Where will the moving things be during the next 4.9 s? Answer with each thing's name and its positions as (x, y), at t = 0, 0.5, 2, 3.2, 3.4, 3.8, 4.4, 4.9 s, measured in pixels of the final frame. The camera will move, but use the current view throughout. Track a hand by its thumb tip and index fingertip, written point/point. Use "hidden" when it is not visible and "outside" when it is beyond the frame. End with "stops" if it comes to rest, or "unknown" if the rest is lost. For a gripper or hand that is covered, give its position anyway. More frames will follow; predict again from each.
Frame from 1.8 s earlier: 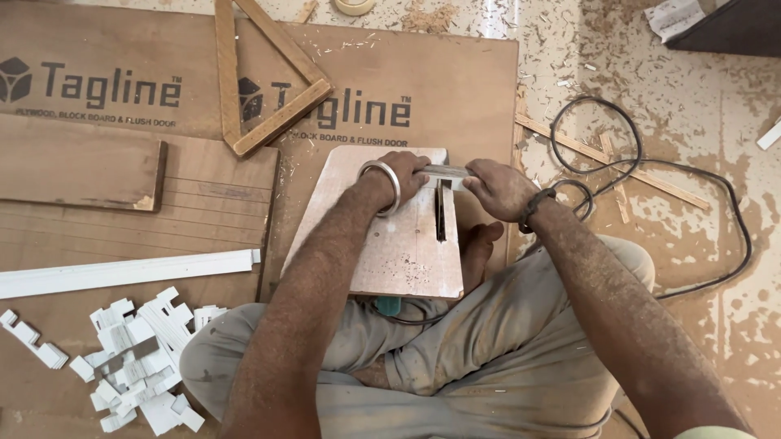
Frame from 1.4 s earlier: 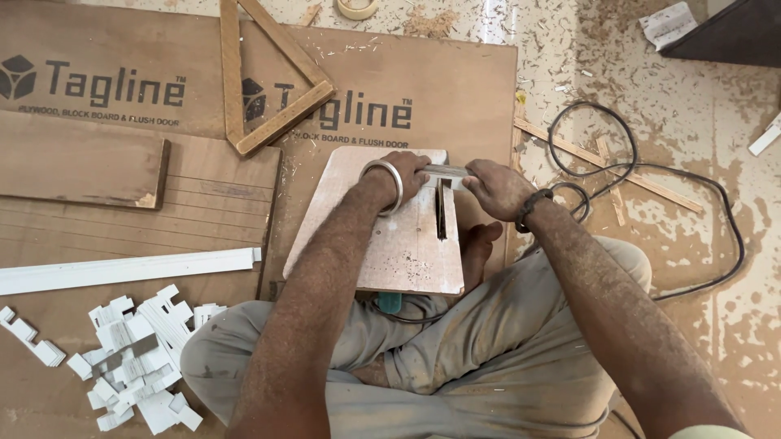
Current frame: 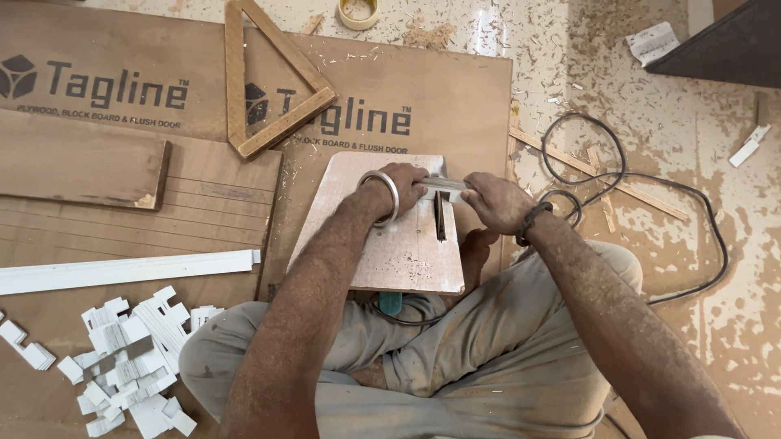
stack of notched laminate strips: (443, 185) (449, 188) (504, 267) (526, 291) (528, 294) (527, 303) (541, 278) (480, 162)
small grey laminate offcut: hidden hidden hidden hidden hidden (473, 269) (208, 133) (214, 127)
left hand: (423, 189)/(424, 183) (428, 194)/(431, 184) (461, 274)/(475, 253) (474, 295)/(492, 281) (477, 298)/(492, 284) (485, 305)/(504, 291) (293, 217)/(258, 193) (450, 173)/(441, 135)
right hand: (466, 193)/(469, 185) (472, 196)/(475, 189) (520, 268)/(544, 252) (646, 252)/(681, 205) (546, 327)/(594, 290) (549, 295)/(566, 290) (563, 288)/(578, 264) (502, 180)/(506, 152)

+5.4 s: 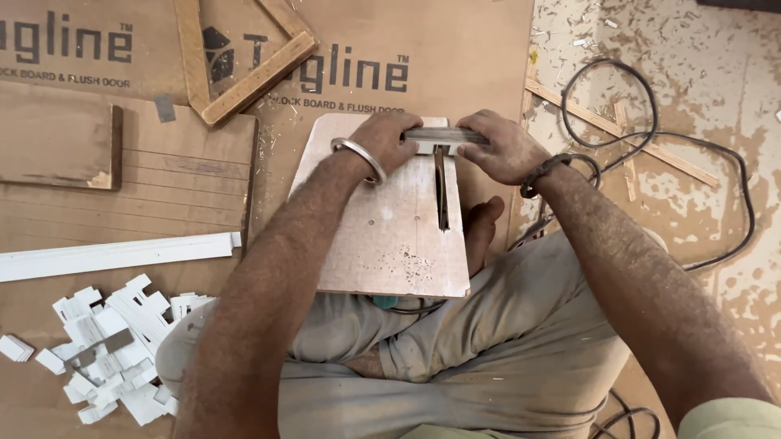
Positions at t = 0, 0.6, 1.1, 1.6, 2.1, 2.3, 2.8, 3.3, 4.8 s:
stack of notched laminate strips: (439, 137) (443, 146) (443, 149) (442, 153) (442, 155) (445, 156) (448, 157) (452, 160) (445, 157)
left hand: (416, 145)/(416, 135) (415, 154)/(416, 150) (416, 157)/(419, 149) (416, 161)/(418, 153) (415, 163)/(421, 151) (417, 164)/(420, 154) (420, 166)/(424, 157) (422, 168)/(427, 155) (416, 165)/(415, 152)
right hand: (462, 149)/(462, 126) (461, 157)/(461, 138) (463, 160)/(463, 141) (463, 164)/(462, 145) (463, 167)/(461, 148) (463, 168)/(462, 149) (464, 168)/(465, 150) (471, 173)/(471, 154) (466, 170)/(467, 147)

